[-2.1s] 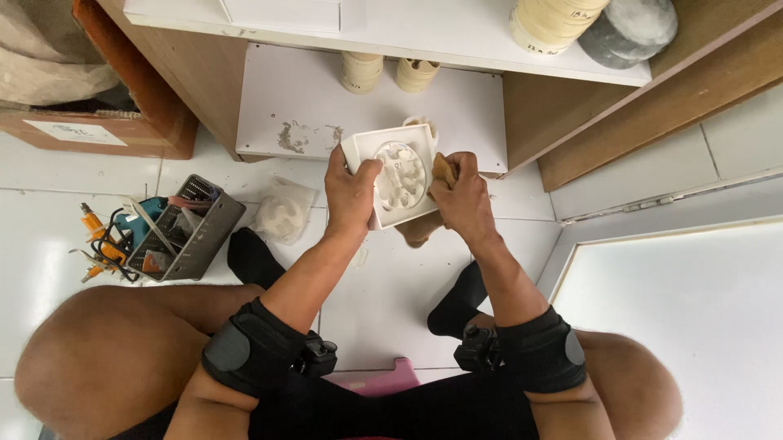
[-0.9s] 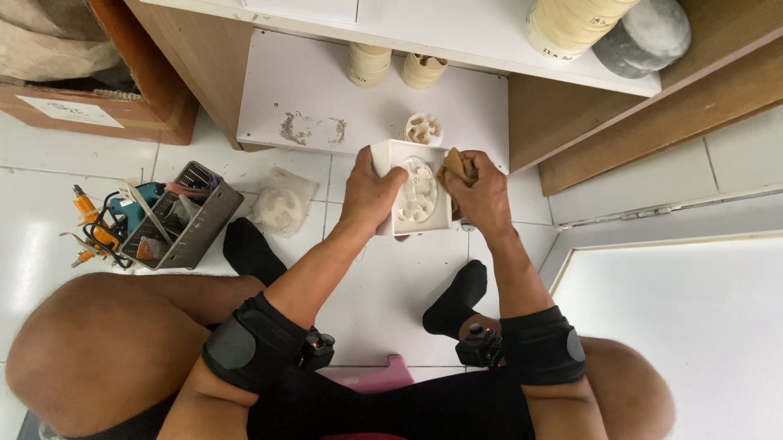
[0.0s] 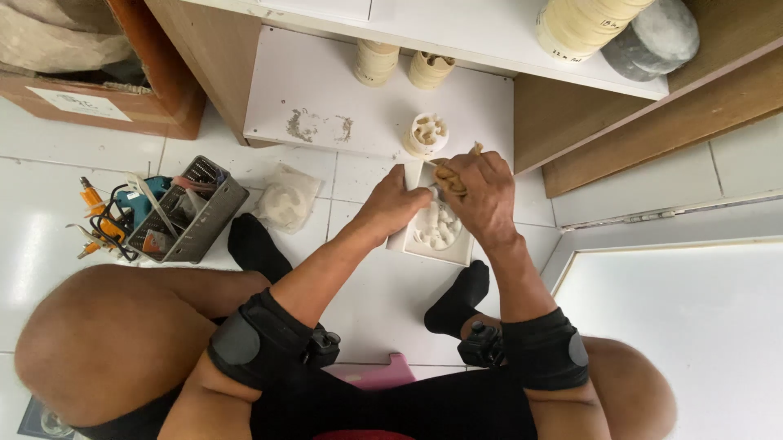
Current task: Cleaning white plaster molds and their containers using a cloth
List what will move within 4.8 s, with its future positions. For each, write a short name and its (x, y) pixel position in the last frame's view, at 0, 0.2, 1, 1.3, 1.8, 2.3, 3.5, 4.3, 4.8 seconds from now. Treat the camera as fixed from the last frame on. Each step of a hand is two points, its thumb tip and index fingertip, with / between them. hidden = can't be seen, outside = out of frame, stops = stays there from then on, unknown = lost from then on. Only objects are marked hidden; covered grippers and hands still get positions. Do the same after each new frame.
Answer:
white square box with plaster mold: (436, 218) (429, 200) (438, 210) (435, 187) (418, 167) (402, 153) (411, 153) (401, 151) (393, 141)
brown cloth: (453, 178) (467, 168) (475, 160) (504, 158) (454, 206) (463, 201) (467, 188) (436, 208) (396, 231)
left hand: (425, 194)/(416, 177) (412, 185)/(411, 165) (422, 193)/(426, 173) (411, 171)/(410, 151) (397, 161)/(389, 138) (381, 151)/(367, 121) (400, 172)/(380, 140) (396, 172)/(371, 142) (384, 164)/(364, 138)
right hand: (444, 181)/(454, 165) (459, 173)/(469, 156) (464, 167)/(474, 151) (513, 139)/(512, 134) (465, 165)/(467, 150) (470, 177)/(470, 161) (485, 152)/(486, 146) (436, 175)/(452, 177) (403, 204)/(409, 195)

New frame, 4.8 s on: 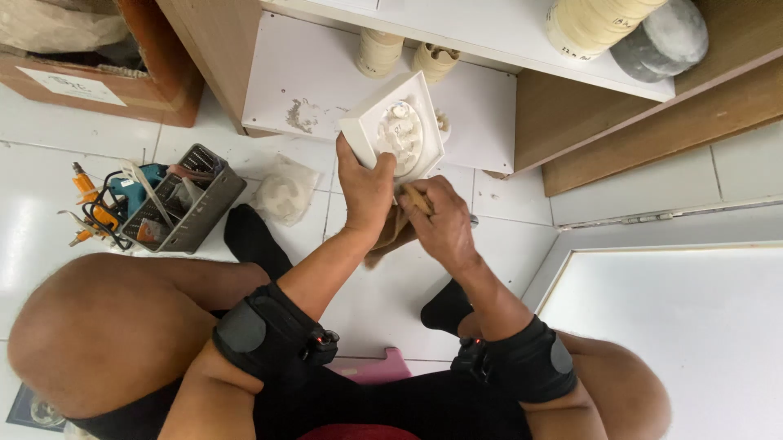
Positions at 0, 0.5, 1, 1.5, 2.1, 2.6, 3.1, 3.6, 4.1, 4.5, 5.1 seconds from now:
white square box with plaster mold: (395, 131) (406, 143) (437, 190) (444, 224) (435, 181) (421, 152) (446, 186) (390, 123) (392, 123) (416, 132) (414, 135)
brown cloth: (396, 224) (489, 168) (423, 243) (483, 156) (392, 239) (440, 209) (479, 141) (443, 174) (464, 195) (436, 196) (428, 207)
left hand: (386, 154)/(365, 127) (391, 155)/(376, 127) (418, 187)/(412, 161) (425, 208)/(437, 191) (414, 167)/(423, 155) (381, 119)/(364, 122) (421, 165)/(410, 140) (363, 126)/(334, 107) (375, 134)/(330, 116) (393, 145)/(348, 120) (392, 144)/(347, 116)
right hand: (405, 196)/(411, 187) (499, 155)/(494, 151) (480, 159)/(482, 156) (490, 175)/(470, 164) (511, 153)/(471, 146) (496, 150)/(462, 139) (495, 140)/(469, 143) (485, 144)/(473, 135) (415, 189)/(421, 180) (479, 152)/(484, 148) (483, 154)/(486, 150)

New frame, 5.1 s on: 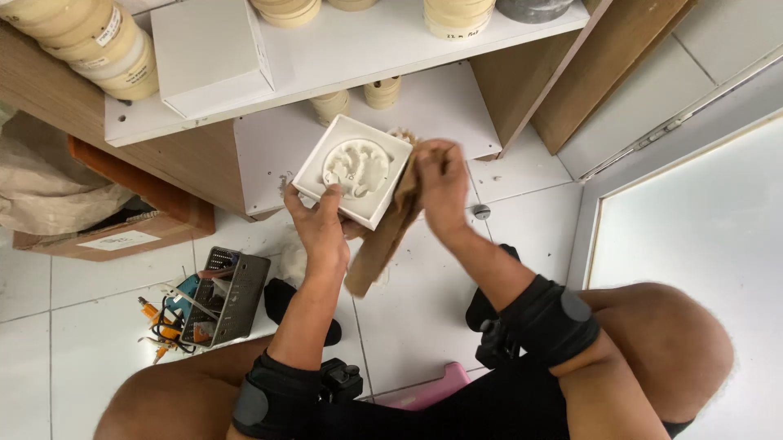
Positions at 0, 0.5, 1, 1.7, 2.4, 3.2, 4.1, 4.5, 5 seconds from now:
white square box with plaster mold: (354, 170) (321, 149) (322, 151) (322, 158) (354, 169) (327, 156) (327, 158) (358, 165) (354, 167)
brown cloth: (389, 226) (513, 95) (451, 190) (432, 173) (421, 164) (389, 215) (398, 199) (430, 184) (421, 191)
left hand: (332, 187)/(295, 179) (300, 171)/(268, 172) (298, 165)/(266, 169) (297, 170)/(270, 174) (330, 176)/(303, 178) (306, 173)/(273, 176) (312, 177)/(272, 178) (334, 185)/(297, 167) (331, 183)/(297, 170)
right hand: (416, 160)/(419, 155) (604, 72)/(565, 41) (444, 177)/(444, 172) (456, 137)/(455, 136) (419, 159)/(435, 132) (401, 208)/(403, 185) (402, 201)/(407, 176) (438, 161)/(447, 149) (427, 175)/(441, 166)

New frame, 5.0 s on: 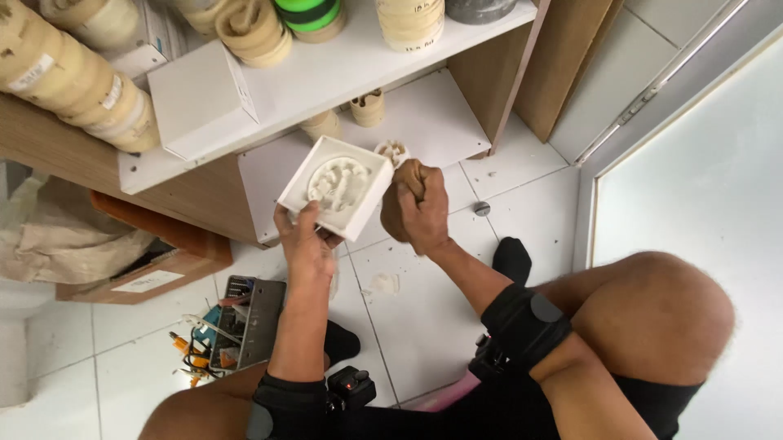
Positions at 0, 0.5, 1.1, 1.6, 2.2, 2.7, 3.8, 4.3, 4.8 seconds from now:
white square box with plaster mold: (336, 186) (333, 207) (331, 192) (365, 182) (375, 209) (335, 188) (312, 186) (336, 188) (342, 189)
brown cloth: (401, 199) (395, 210) (401, 214) (411, 219) (408, 255) (393, 196) (360, 256) (378, 216) (424, 163)
left hand: (315, 204)/(287, 195) (299, 212)/(297, 182) (301, 208)/(289, 177) (354, 207)/(324, 198) (333, 200)/(334, 185) (303, 195)/(294, 191) (291, 196)/(269, 203) (308, 201)/(288, 197) (316, 200)/(296, 191)
right hand: (404, 184)/(417, 174) (397, 206)/(398, 188) (409, 168)/(399, 169) (404, 172)/(416, 165) (402, 172)/(394, 172) (399, 173)/(404, 160) (373, 248)/(355, 237) (365, 228)/(379, 206) (427, 158)/(440, 145)

